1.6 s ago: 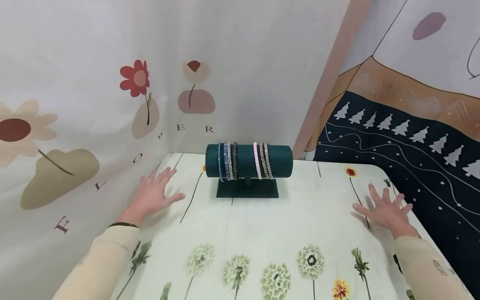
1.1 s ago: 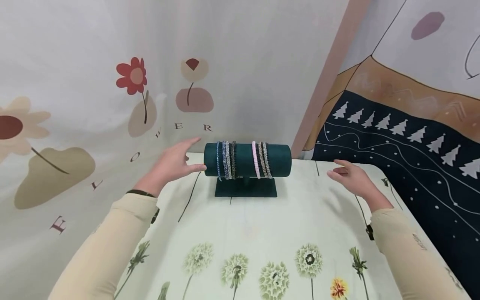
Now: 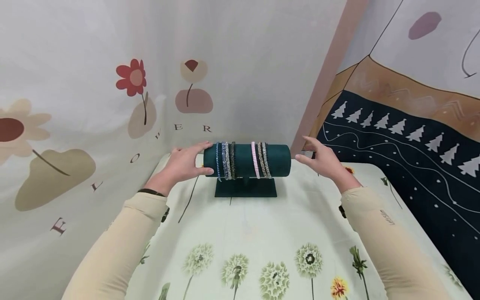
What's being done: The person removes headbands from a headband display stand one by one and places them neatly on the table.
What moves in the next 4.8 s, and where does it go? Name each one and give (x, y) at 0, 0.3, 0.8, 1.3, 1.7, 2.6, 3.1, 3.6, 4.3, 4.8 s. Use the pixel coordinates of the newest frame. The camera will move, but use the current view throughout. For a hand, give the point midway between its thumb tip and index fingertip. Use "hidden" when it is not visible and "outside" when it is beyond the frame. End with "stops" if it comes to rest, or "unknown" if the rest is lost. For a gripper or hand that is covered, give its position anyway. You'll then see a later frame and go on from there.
silver rhinestone headband: (265, 159) (265, 159) (267, 159) (268, 159) (270, 160) (275, 160) (279, 160) (281, 160) (285, 160) (287, 160)
right hand: (293, 147) (266, 155) (260, 159) (260, 157) unknown

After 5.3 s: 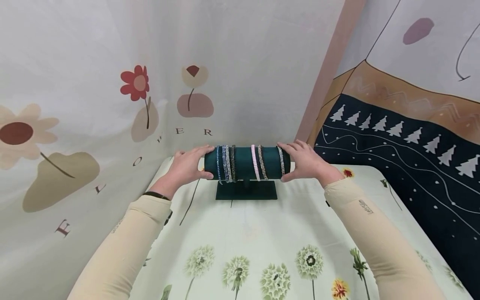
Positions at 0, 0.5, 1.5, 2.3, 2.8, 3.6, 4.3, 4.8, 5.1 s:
silver rhinestone headband: (282, 162) (283, 161) (295, 165) (307, 168) (306, 173) (294, 189) (293, 190) stops
right hand: (273, 161) (274, 162) (285, 165) (303, 163) (296, 168) (288, 186) (287, 188) stops

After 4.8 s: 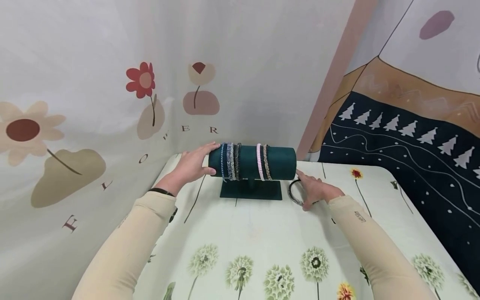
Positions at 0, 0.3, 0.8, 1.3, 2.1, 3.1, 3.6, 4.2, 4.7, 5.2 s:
gold-brown rhinestone headband: (265, 162) (265, 162) (265, 162) (265, 162) (265, 162) (269, 162) (271, 163) (273, 163) (275, 163) (279, 163)
right hand: (291, 189) (290, 189) (289, 189) (306, 170) (272, 149) unknown

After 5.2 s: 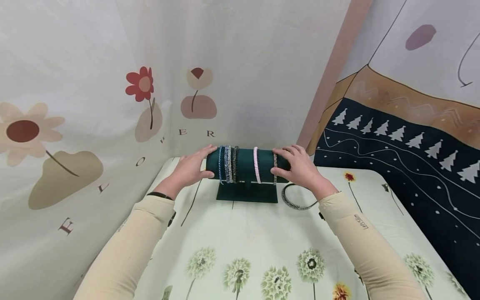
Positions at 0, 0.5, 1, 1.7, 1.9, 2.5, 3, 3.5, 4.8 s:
gold-brown rhinestone headband: (275, 166) (279, 166) (282, 166) (287, 166) (287, 166) (287, 167) (286, 167) (290, 167) (327, 190)

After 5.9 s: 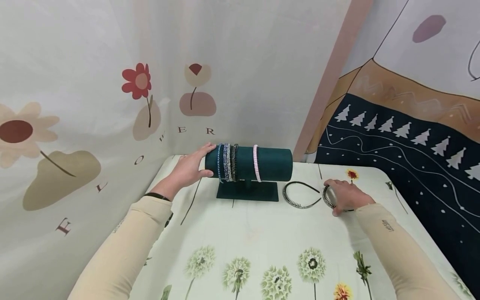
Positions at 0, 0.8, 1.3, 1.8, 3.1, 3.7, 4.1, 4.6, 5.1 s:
gold-brown rhinestone headband: (329, 197) (329, 198) (328, 196) (330, 196) (330, 195) (343, 191) stops
right hand: (322, 199) (321, 201) (324, 198) (329, 198) (332, 197) (305, 155) (248, 158) (248, 159) (253, 159)

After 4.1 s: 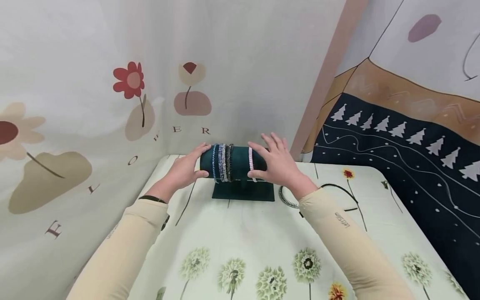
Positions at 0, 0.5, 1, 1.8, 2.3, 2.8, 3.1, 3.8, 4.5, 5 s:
pink headband: (251, 163) (253, 165) (258, 165) (271, 165) (275, 164) (279, 163) (281, 163) (280, 164) (286, 164) (288, 165)
right hand: (243, 159) (244, 159) (249, 159) (262, 159) (266, 159) (269, 162) (271, 162) (270, 163) (273, 163) (276, 163)

